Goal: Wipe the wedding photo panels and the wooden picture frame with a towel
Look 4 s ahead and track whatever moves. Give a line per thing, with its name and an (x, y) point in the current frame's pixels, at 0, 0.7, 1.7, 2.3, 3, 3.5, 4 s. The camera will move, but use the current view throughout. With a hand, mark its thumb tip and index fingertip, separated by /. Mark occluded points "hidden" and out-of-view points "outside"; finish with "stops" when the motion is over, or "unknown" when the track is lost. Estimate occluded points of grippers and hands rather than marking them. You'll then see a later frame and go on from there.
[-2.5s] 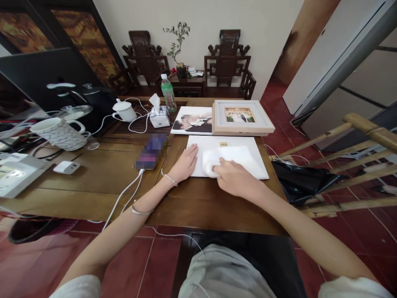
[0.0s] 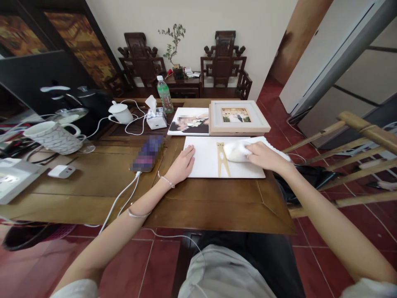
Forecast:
white folded towel: (248, 150) (266, 175) (240, 171) (224, 161) (212, 154) (223, 144) (213, 137)
left hand: (195, 158)/(198, 150) (195, 158)/(198, 149) (195, 158)/(198, 150) (194, 158)/(197, 150) (186, 146)/(190, 139) (193, 158)/(198, 149) (193, 158)/(198, 150)
right hand: (251, 156)/(250, 159) (264, 195)/(259, 201) (229, 192)/(218, 192) (207, 179)/(201, 177) (197, 172)/(190, 170) (215, 154)/(211, 156) (204, 136)/(202, 136)

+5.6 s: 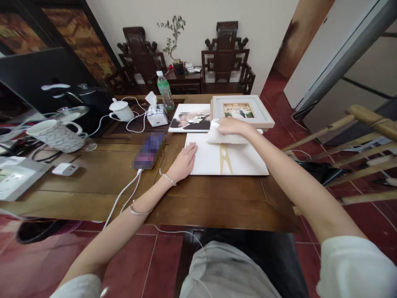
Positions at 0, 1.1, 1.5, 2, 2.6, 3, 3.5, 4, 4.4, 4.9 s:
white folded towel: (226, 135) (224, 143) (232, 166) (272, 155) (249, 154) (254, 133) (277, 155) (267, 160) (261, 163) (253, 167)
black wedding photo panel with white back: (225, 153) (225, 153) (225, 153) (225, 153) (222, 155) (222, 125) (227, 157) (202, 174) (185, 171) (180, 170)
left hand: (194, 156)/(200, 147) (193, 151)/(195, 143) (197, 154)/(199, 147) (198, 158)/(194, 145) (173, 130)/(184, 130) (169, 140)/(179, 130) (196, 199)/(204, 189) (189, 212)/(190, 210) (180, 209)/(174, 204) (178, 201)/(175, 198)
right hand: (223, 132)/(219, 131) (212, 161)/(203, 156) (229, 189)/(221, 191) (264, 171)/(258, 172) (238, 185)/(242, 185) (244, 157)/(244, 155) (256, 139)/(253, 137) unknown

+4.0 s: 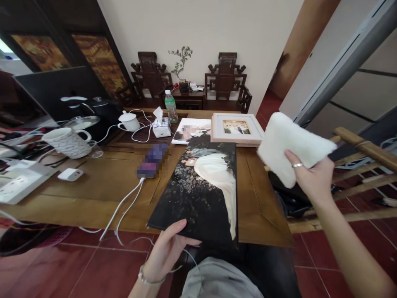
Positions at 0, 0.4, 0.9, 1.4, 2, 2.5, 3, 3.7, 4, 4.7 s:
white folded towel: (261, 173) (256, 176) (250, 180) stops
black wedding photo panel with white back: (202, 184) (186, 181) (183, 180) (183, 177) (181, 173) (181, 166) (182, 150) (189, 133) (190, 133) (185, 139)
white wedding photo panel: (192, 130) (192, 130) (192, 130) (192, 131) (191, 128) (189, 124) (191, 108) (190, 107) (189, 114) (190, 126)
left hand: (188, 221)/(188, 219) (179, 218)/(174, 212) (177, 211)/(174, 207) (171, 205)/(170, 193) (174, 203)/(171, 196) (174, 192)/(168, 181) (179, 164)/(173, 155) (189, 139)/(183, 136) (191, 138)/(186, 135) (192, 140)/(188, 137)

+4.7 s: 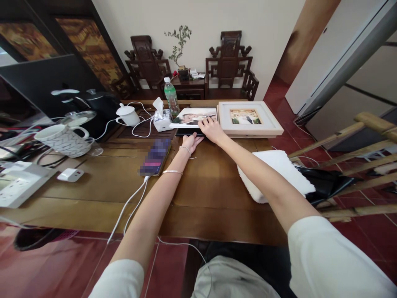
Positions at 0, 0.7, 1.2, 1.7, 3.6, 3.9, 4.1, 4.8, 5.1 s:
white folded towel: (273, 175) (273, 175) (273, 175) (273, 175) (273, 175) (278, 172) (282, 157) (272, 163) (270, 162)
wooden picture frame: (247, 117) (247, 117) (247, 117) (246, 117) hidden (204, 164) (209, 167) (231, 162) (231, 162)
left hand: (197, 134)/(193, 130) (195, 127)/(193, 127) (197, 125)/(197, 126) (216, 138)/(214, 136) unknown
right hand: (204, 125)/(200, 122) (207, 136)/(203, 131) (207, 133)/(202, 127) (264, 123)/(273, 120) (294, 200)/(292, 191) (256, 196)/(257, 195) (285, 168)/(286, 173) (283, 181)/(270, 183) (283, 183)/(269, 183)

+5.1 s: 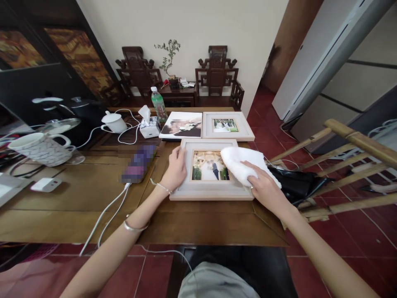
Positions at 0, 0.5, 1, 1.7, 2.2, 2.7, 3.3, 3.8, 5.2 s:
white folded towel: (247, 165) (233, 137) (220, 138) (256, 175) (257, 177) (248, 155) (250, 188) (237, 150) (231, 179)
left hand: (184, 163)/(187, 148) (185, 165)/(193, 155) stops
right hand: (258, 184)/(246, 185) (229, 155)/(221, 158) (215, 151)/(208, 150) (261, 194)/(241, 190) (256, 197)/(238, 189) (244, 169)/(232, 164) (249, 209)/(228, 203) (232, 167)/(220, 159) (236, 200)/(213, 194)

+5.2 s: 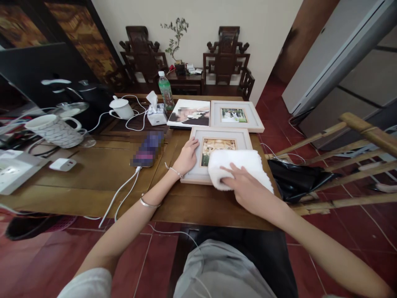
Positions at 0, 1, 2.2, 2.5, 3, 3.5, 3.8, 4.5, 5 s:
white folded towel: (238, 169) (225, 162) (241, 163) (233, 164) (265, 145) (217, 124) (252, 126) (260, 143) (270, 172)
left hand: (194, 151)/(203, 144) (198, 150)/(203, 144) stops
right hand: (243, 188)/(220, 182) (228, 179)/(207, 174) (229, 178)/(219, 179) (217, 178)/(213, 180) (259, 157)/(244, 153) (208, 138)/(205, 138) (244, 136)/(237, 138) (256, 155)/(246, 155) (267, 190)/(250, 186)

